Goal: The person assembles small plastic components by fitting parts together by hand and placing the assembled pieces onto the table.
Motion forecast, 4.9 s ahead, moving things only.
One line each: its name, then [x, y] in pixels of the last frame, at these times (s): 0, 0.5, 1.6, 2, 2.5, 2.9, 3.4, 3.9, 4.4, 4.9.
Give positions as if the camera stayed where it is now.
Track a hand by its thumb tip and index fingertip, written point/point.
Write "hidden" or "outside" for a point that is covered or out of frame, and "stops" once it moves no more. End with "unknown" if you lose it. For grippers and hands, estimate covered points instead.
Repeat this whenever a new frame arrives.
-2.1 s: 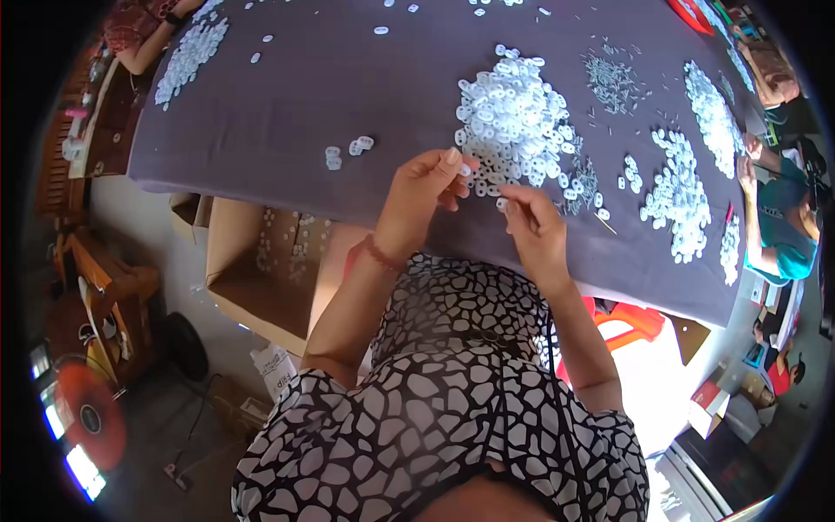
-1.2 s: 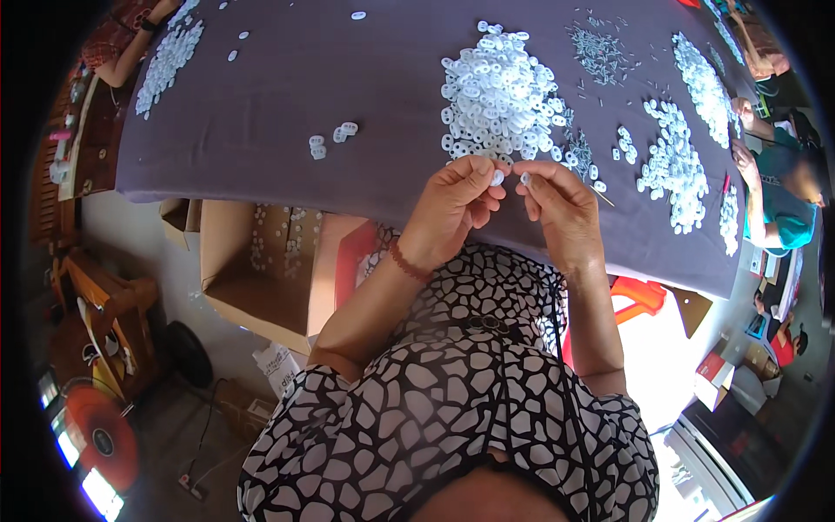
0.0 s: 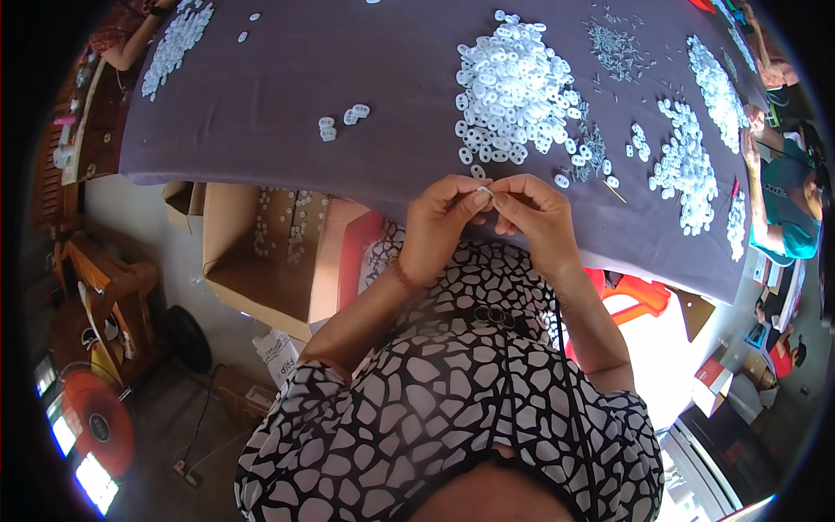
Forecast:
white oval plastic piece: [478, 171] [476, 168] [560, 179] [547, 179] [547, 179] [547, 179] hidden hidden hidden hidden
white oval plastic base piece: [484, 192] [450, 160] [537, 190] [534, 188] [533, 190] [533, 191] [562, 207] [541, 164] [543, 154] [538, 156]
small metal pin: hidden hidden hidden hidden hidden hidden hidden [578, 163] [553, 152] [545, 153]
left hand: [483, 198]/[489, 184] [446, 161]/[456, 157] [530, 183]/[531, 183] [531, 186]/[531, 185] [531, 186]/[530, 186] [528, 185]/[531, 186] [555, 193]/[554, 196] [533, 151]/[542, 155] [533, 155]/[539, 144] [530, 160]/[535, 144]
right hand: [499, 195]/[492, 191] [485, 178]/[485, 162] [572, 201]/[572, 189] [579, 192]/[575, 174] [573, 185]/[576, 180] [574, 185]/[581, 181] [572, 193]/[582, 189] [573, 175]/[572, 172] [565, 157]/[561, 144] [554, 156]/[548, 146]

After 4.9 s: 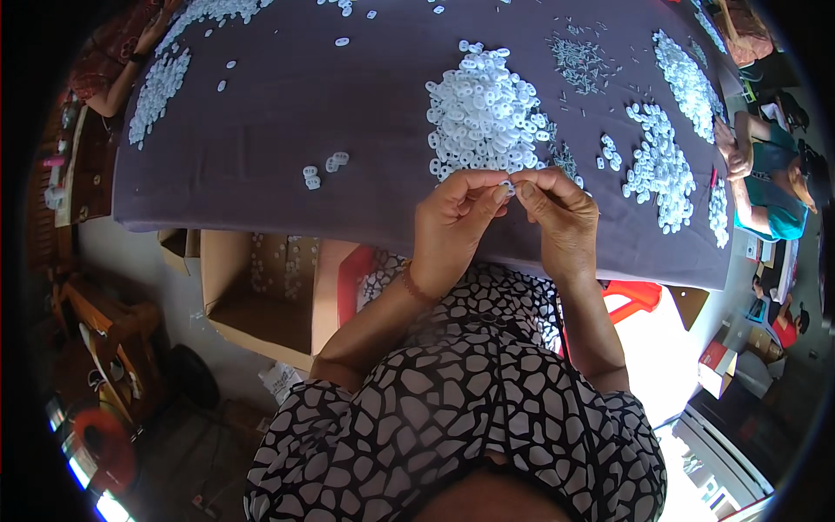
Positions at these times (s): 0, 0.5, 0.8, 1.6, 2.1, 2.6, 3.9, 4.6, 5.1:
white oval plastic base piece: [508, 188] [503, 190] [505, 192] [505, 194] [509, 198] [509, 197] [470, 183] [465, 188] [485, 198]
left hand: [500, 194]/[504, 177] [499, 195]/[500, 180] [500, 195]/[503, 181] [497, 199]/[502, 185] [502, 199]/[506, 189] [500, 199]/[505, 193] [463, 180]/[467, 176] [460, 184]/[465, 176] [480, 195]/[484, 187]
right hand: [523, 186]/[517, 177] [512, 190]/[510, 183] [517, 192]/[512, 185] [517, 196]/[516, 196] [522, 199]/[519, 194] [521, 199]/[520, 199] [511, 174]/[511, 172] [536, 195]/[540, 195] [543, 209]/[547, 203]

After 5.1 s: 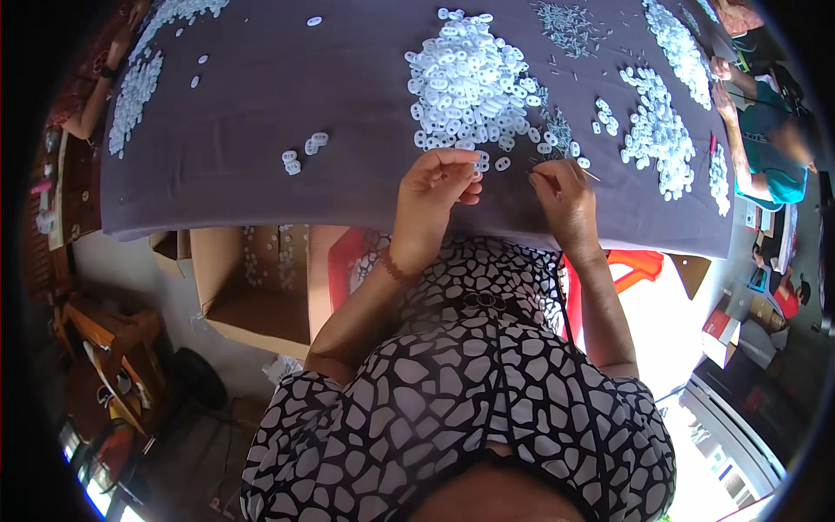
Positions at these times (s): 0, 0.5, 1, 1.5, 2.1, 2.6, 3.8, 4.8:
white oval plastic base piece: [476, 170] [491, 177] [498, 181] [497, 181] [496, 182] [499, 184] [468, 162] [481, 160]
small metal pin: [532, 171] [523, 174] [511, 179] [505, 182] [501, 186] [504, 185] hidden hidden
left hand: [470, 166]/[474, 157] [486, 176]/[491, 162] [491, 186]/[499, 164] [489, 186]/[494, 167] [489, 188]/[493, 172] [491, 185]/[495, 171] [462, 164]/[465, 153] [469, 159]/[477, 146]
right hand: [538, 178]/[543, 172] [531, 183]/[538, 176] [521, 182]/[518, 170] [517, 186]/[518, 165] [511, 188]/[513, 162] [510, 187]/[512, 162] [532, 159]/[527, 144] [524, 159]/[511, 138]

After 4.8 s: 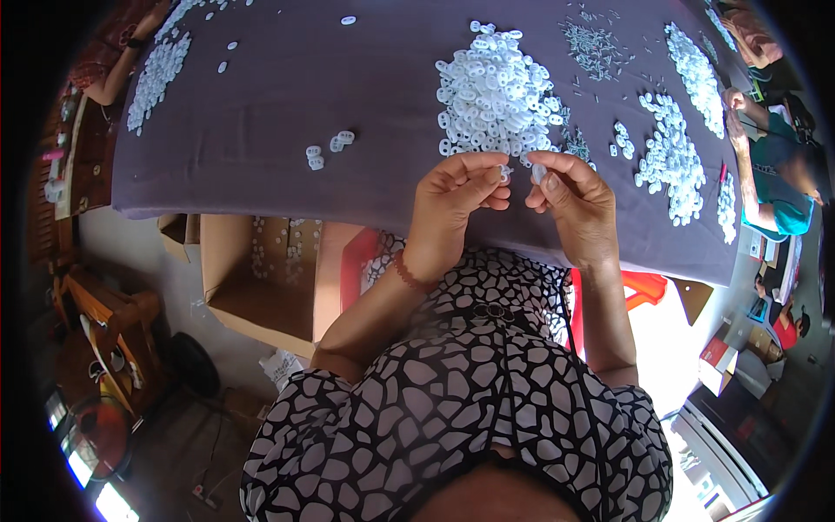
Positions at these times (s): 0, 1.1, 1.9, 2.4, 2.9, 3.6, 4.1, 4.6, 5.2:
white oval plastic base piece: [505, 172] [508, 180] [508, 183] [529, 172] [544, 165] [545, 168] [546, 166] [544, 163] [549, 155]
white oval plastic cap piece: [538, 172] [530, 176] [525, 180] [543, 166] [556, 158] [553, 162] [551, 159] stops
left hand: [494, 171]/[502, 158] [499, 182]/[502, 170] [502, 182]/[505, 170] [520, 173]/[525, 160] [534, 166]/[537, 156] [536, 170]/[537, 157] [538, 171]/[538, 158] [532, 169]/[533, 157] [532, 160]/[540, 144]
right hand: [546, 175]/[535, 154] [531, 187]/[526, 159] [526, 190]/[522, 159] [545, 179]/[541, 148] [559, 170]/[559, 145] [560, 170]/[557, 146] [560, 167]/[558, 149] [554, 169]/[553, 147] [549, 173]/[557, 143]

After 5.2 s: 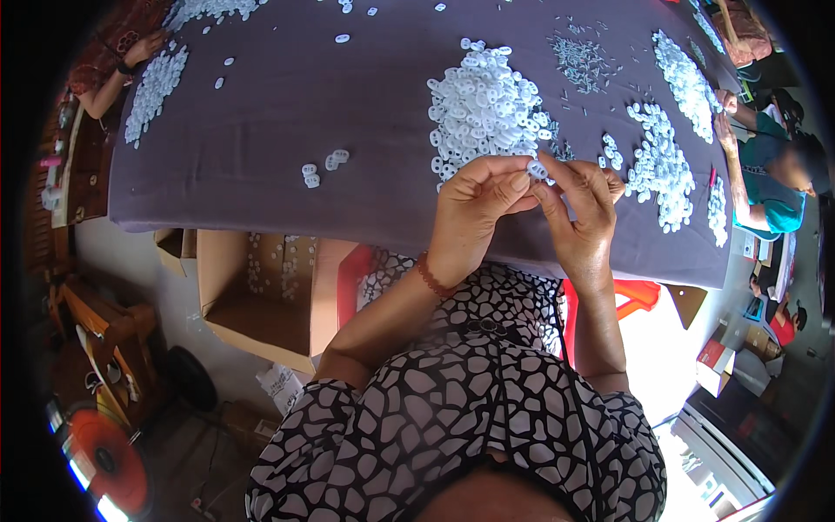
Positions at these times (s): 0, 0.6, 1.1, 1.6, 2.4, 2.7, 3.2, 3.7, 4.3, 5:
white oval plastic base piece: [536, 171] [532, 167] [528, 169] [521, 169] [514, 172] [512, 180] [512, 186] [504, 180] [504, 187] [499, 186]
white oval plastic cap piece: [536, 170] [532, 166] [528, 168] [521, 167] [514, 170] [512, 180] [512, 184] [504, 178] [504, 186] [499, 185]
left hand: [520, 177]/[528, 160] [519, 173]/[526, 145] [516, 177]/[522, 157] [509, 175]/[513, 157] [501, 176]/[505, 158] [498, 184]/[506, 164] [501, 191]/[507, 172] [487, 184]/[496, 170] [493, 190]/[497, 172] [490, 190]/[493, 173]
right hand: [537, 188]/[544, 159] [535, 182]/[543, 153] [529, 184]/[534, 155] [525, 182]/[526, 157] [517, 191]/[520, 154] [514, 194]/[519, 166] [513, 192]/[520, 173] [509, 192]/[512, 166] [509, 193]/[512, 177] [504, 195]/[507, 175]

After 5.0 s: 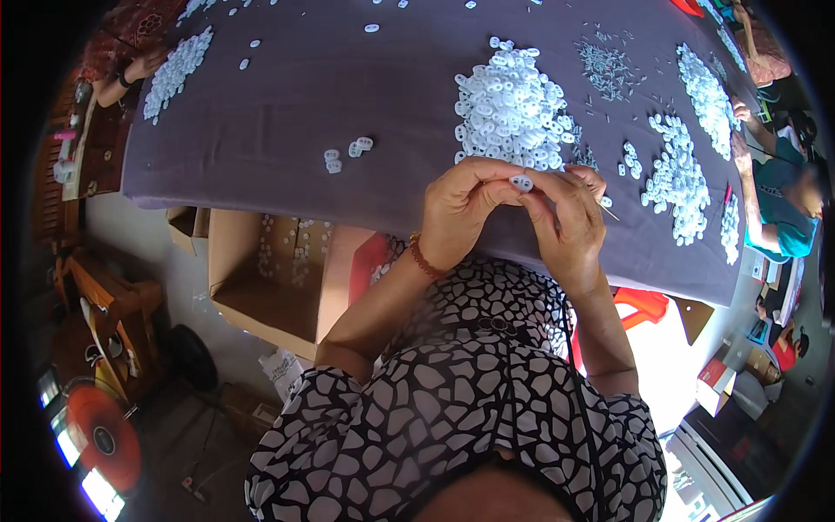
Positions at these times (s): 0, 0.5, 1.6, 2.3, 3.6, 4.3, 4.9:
white oval plastic base piece: [522, 184] [510, 182] [369, 141] stops
white oval plastic cap piece: [522, 183] [509, 181] [369, 141] stops
left hand: [512, 188]/[516, 171] [501, 186]/[502, 172] [428, 161]/[430, 151] [457, 195]/[454, 185] [471, 204]/[460, 180] [471, 154]/[467, 142] [450, 151]/[452, 138]
right hand: [526, 193]/[531, 174] [517, 193]/[520, 173] [509, 213]/[500, 194] [480, 181]/[469, 168] [477, 169]/[478, 166] [506, 154]/[503, 153] [491, 177]/[484, 172]

